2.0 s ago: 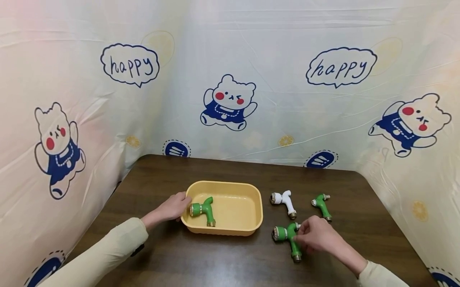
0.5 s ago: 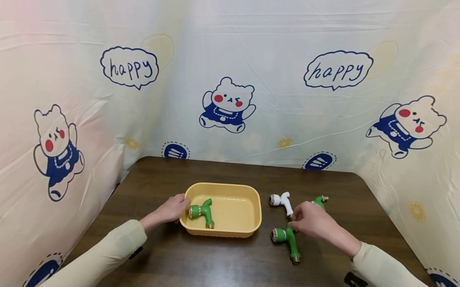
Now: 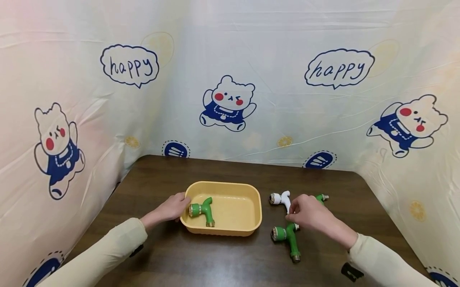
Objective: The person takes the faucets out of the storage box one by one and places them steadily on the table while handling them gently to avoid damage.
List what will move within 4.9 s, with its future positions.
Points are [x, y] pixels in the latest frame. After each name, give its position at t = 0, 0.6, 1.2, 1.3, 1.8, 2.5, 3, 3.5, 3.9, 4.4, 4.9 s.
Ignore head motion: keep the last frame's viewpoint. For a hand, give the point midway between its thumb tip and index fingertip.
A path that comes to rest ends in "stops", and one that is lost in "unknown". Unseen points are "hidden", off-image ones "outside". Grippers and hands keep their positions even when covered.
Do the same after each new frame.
right hand: [282, 220] [279, 215] [274, 211] [273, 211] [269, 208] [261, 206] [255, 205] [249, 204] [246, 203] [241, 203] [238, 204]

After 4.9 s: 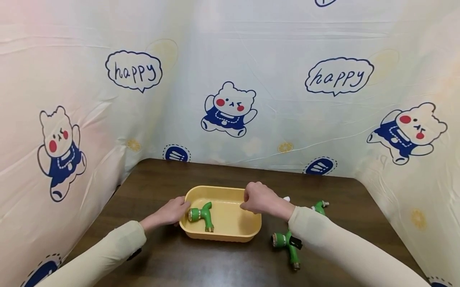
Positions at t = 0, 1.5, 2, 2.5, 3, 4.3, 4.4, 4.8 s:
right hand: [238, 209] [224, 211] [219, 209] [214, 212] [209, 216] [202, 218] stops

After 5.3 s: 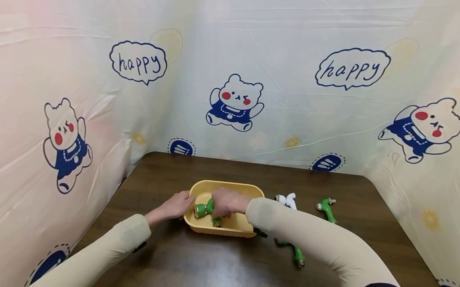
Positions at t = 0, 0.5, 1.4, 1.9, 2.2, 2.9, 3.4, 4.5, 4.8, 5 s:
green faucet: [211, 208] [214, 209] [218, 209] [218, 209] [218, 210] [218, 209] [219, 210] [221, 208] stops
right hand: [210, 215] [216, 214] [220, 211] [218, 213] [218, 213] [219, 212] [219, 213] [222, 211] stops

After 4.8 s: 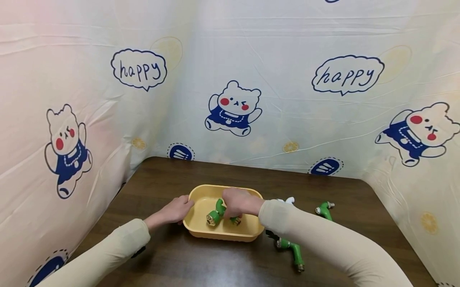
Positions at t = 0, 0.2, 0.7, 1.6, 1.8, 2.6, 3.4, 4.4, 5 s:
green faucet: [221, 210] [221, 210] [221, 210] [225, 210] [226, 210] [230, 209] [234, 208] [239, 207] [242, 207]
right hand: [223, 214] [222, 214] [222, 215] [226, 214] [227, 214] [232, 213] [236, 213] [242, 212] [245, 211]

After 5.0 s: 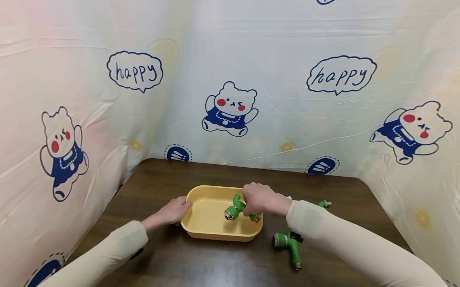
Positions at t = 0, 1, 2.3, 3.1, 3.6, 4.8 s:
green faucet: [239, 206] [245, 207] [254, 206] [258, 206] [261, 207] [272, 209]
right hand: [243, 211] [250, 211] [258, 212] [261, 213] [264, 213] [275, 217]

